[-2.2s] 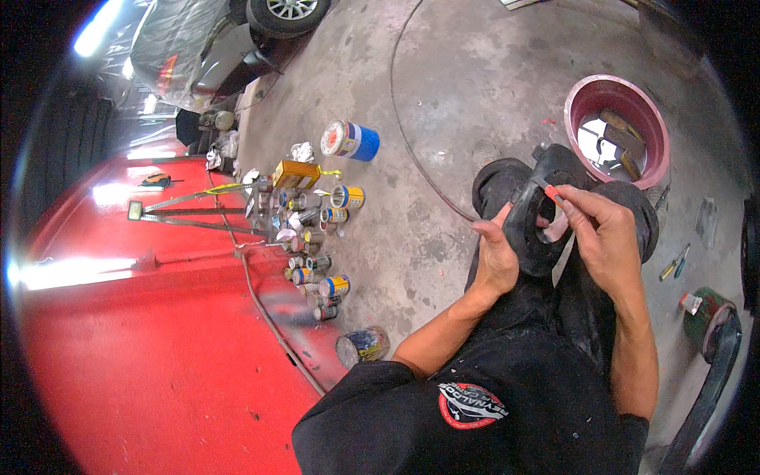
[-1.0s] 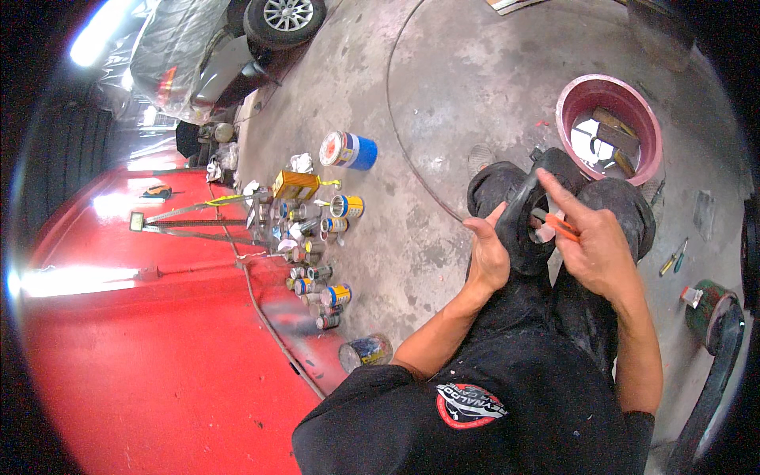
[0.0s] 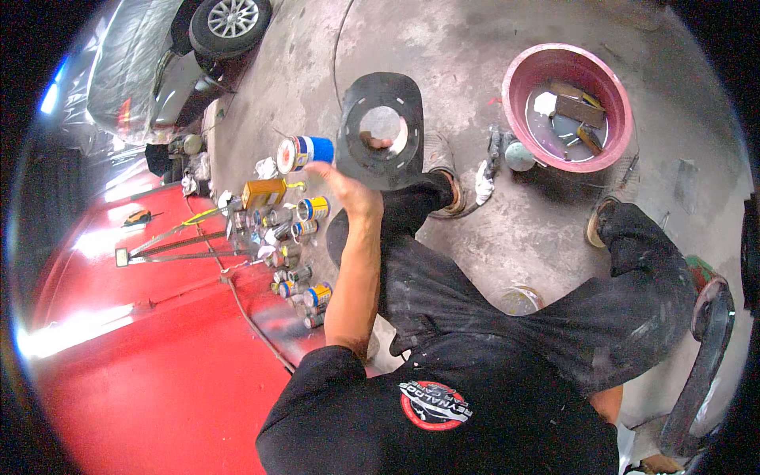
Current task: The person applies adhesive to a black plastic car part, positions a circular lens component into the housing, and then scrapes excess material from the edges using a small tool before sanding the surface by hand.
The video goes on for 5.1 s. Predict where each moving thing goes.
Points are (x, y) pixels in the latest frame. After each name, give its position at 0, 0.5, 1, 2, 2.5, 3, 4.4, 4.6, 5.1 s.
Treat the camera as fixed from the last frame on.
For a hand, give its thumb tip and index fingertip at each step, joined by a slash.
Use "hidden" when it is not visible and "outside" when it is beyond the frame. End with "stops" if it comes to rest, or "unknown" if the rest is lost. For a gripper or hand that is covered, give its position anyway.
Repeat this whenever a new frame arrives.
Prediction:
black plastic fog light bezel: (381, 131) (408, 129) (410, 129) (376, 141) (421, 128) (418, 138) (441, 233) (416, 251) (435, 248)
folded yellow and black sandpaper: hidden hidden hidden (660, 158) (626, 216) (596, 287) (649, 288) (520, 268) (470, 251)
left hand: (302, 169)/(360, 132) (330, 163)/(392, 133) (327, 173)/(388, 135) (299, 192)/(344, 145) (325, 156)/(390, 121) (327, 170)/(397, 139) (365, 254)/(442, 213) (357, 292)/(426, 240) (384, 296)/(443, 249)
right hand: (636, 294)/(629, 299) (642, 290)/(636, 295) (624, 138)/(632, 133) (660, 163)/(666, 153) (633, 226)/(636, 214) (612, 292)/(611, 279) (635, 280)/(644, 257) (512, 269)/(508, 245) (455, 245)/(459, 236)

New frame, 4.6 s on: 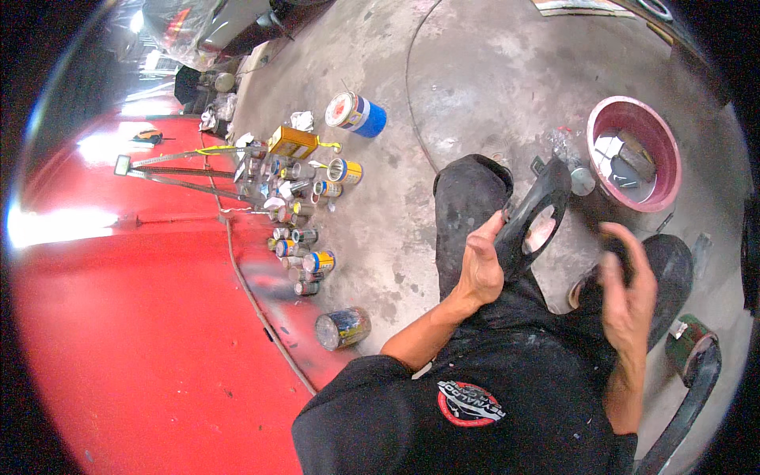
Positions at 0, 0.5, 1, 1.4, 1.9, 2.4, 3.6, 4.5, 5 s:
black plastic fog light bezel: (534, 220) (543, 224) (540, 238) (533, 244) (532, 248) (540, 241) (534, 234) (533, 232) (539, 230)
folded yellow and black sandpaper: (615, 261) (570, 238) (535, 256) (542, 253) (558, 238) (548, 252) (585, 235) (547, 240) (551, 251)
left hand: (476, 240)/(527, 217) (498, 254)/(532, 233) (494, 247)/(523, 232) (488, 241)/(516, 234) (481, 235)/(513, 233) (502, 255)/(527, 230) (464, 249)/(519, 236) (494, 272)/(518, 237) (512, 275)/(521, 237)
right hand: (610, 260)/(608, 240) (561, 227)/(561, 222) (531, 238)/(535, 234) (539, 237)/(543, 233) (545, 233)/(549, 230) (544, 235)/(549, 234) (579, 214)/(582, 213) (538, 230)/(540, 228) (545, 241)/(548, 235)

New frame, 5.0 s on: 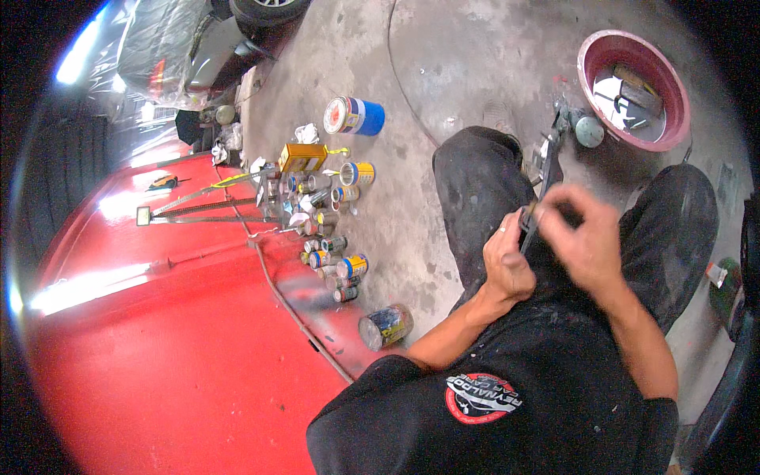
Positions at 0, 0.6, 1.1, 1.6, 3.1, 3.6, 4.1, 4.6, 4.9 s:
black plastic fog light bezel: (540, 196) (555, 201) (557, 210) (558, 211) (536, 200) (519, 203) (512, 205) (501, 199) (498, 199)
folded yellow and black sandpaper: (556, 217) (615, 188) (590, 229) (584, 238) (589, 202) (559, 223) (523, 280) (549, 184) (529, 172)
left hand: (517, 253)/(526, 207) (572, 291)/(536, 206) (580, 301)/(547, 206) (575, 304)/(547, 211) (472, 260)/(532, 207) (456, 254)/(507, 209) (443, 255)/(493, 209) (428, 246)/(494, 209) (432, 245)/(491, 205)
right hand: (547, 207)/(550, 201) (598, 172)/(600, 170) (577, 216)/(579, 208) (570, 222)/(577, 219) (580, 187)/(581, 175) (550, 217)/(533, 158) (526, 290)/(478, 226) (537, 172)/(537, 161) (514, 162)/(519, 153)

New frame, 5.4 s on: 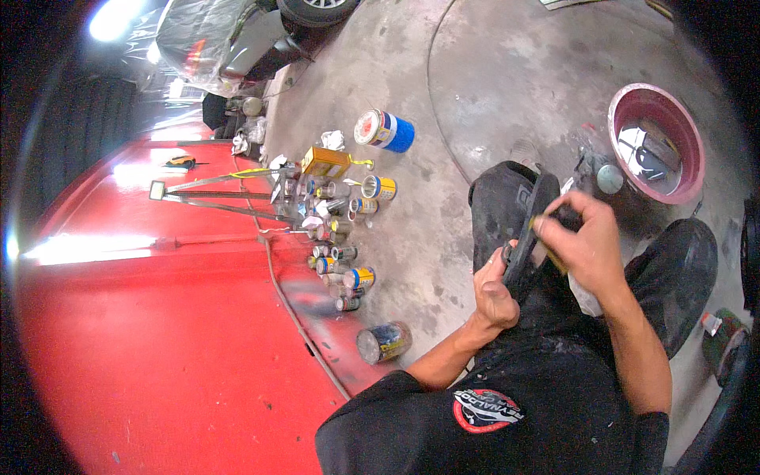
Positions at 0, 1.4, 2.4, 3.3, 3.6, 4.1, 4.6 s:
folded yellow and black sandpaper: (557, 234) (574, 208) (550, 220) (527, 240) (530, 227) (532, 237) (531, 243)
left hand: (488, 285)/(516, 236) (456, 270)/(515, 241) (467, 262)/(507, 234) (474, 251)/(507, 231) (469, 246)/(515, 229) (460, 241)/(511, 229) (479, 259)/(518, 233)
right hand: (542, 220)/(548, 221) (564, 188)/(570, 189) (531, 226)/(538, 221) (514, 236)/(521, 231) (518, 225)/(526, 221) (521, 226)/(529, 223) (526, 223)/(536, 222)

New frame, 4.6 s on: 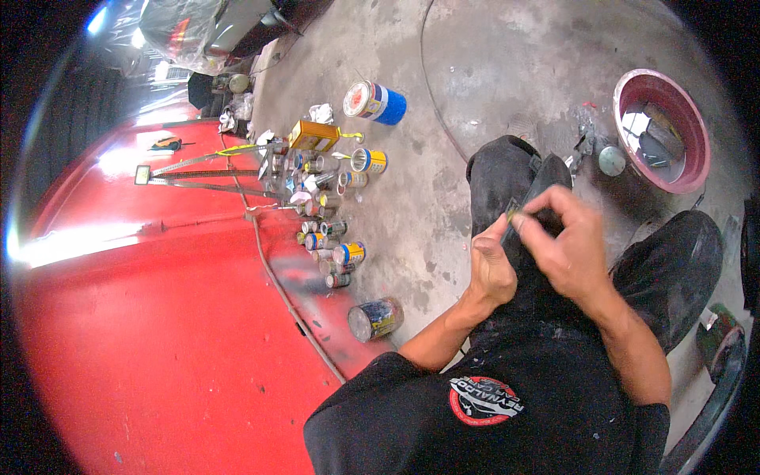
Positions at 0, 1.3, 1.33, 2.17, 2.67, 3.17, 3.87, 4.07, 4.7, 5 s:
black plastic fog light bezel: (534, 208) (543, 221) (544, 222) (553, 220) (522, 184) (524, 177) (539, 162) (545, 167) (556, 186) (551, 188)
folded yellow and black sandpaper: (536, 222) (601, 229) (600, 229) (645, 234) (670, 238) (706, 268) (672, 298) stops
left hand: (481, 238)/(520, 209) (465, 236)/(526, 214) (470, 243)/(528, 212) (495, 263)/(541, 222) (392, 201)/(502, 177) (442, 175)/(509, 171) (474, 158)/(518, 152) (476, 159)/(523, 157) (483, 177)/(530, 176) (479, 181)/(522, 177)
right hand: (533, 201)/(542, 200) (609, 232)/(587, 153) (609, 234)/(583, 156) (564, 275)/(531, 221) (667, 218)/(669, 179) (716, 261)/(719, 257) (644, 343)/(632, 334) (643, 338)/(638, 336) (701, 288)/(697, 283) (680, 206)/(681, 226)

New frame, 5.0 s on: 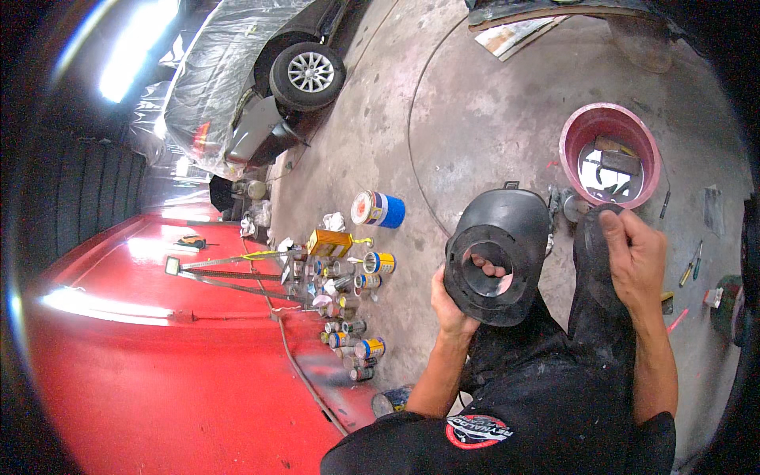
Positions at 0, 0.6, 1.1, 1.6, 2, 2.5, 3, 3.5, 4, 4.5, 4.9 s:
black plastic fog light bezel: (498, 255) (511, 250) (524, 270) (523, 269) (522, 261) (515, 268) (491, 249) (455, 229) (493, 246) (486, 262) (486, 265)
left hand: (442, 266)/(471, 254) (452, 292)/(504, 257) (470, 311)/(524, 269) (476, 325)/(512, 274) (506, 323)/(508, 269) (504, 333)/(504, 277) (448, 306)/(484, 253) (426, 252)/(451, 218) (463, 281)/(493, 241) (420, 290)/(415, 284) (486, 290)/(417, 245)
right hand: (603, 221)/(616, 236) (637, 306)/(645, 281) (586, 262)/(545, 221) (595, 239)/(576, 204) (535, 286)/(555, 261) (530, 248)/(570, 189) (599, 199)/(597, 200) (588, 210)/(593, 209) (524, 306)/(500, 251) (520, 308)/(495, 274) (524, 309)/(494, 279)

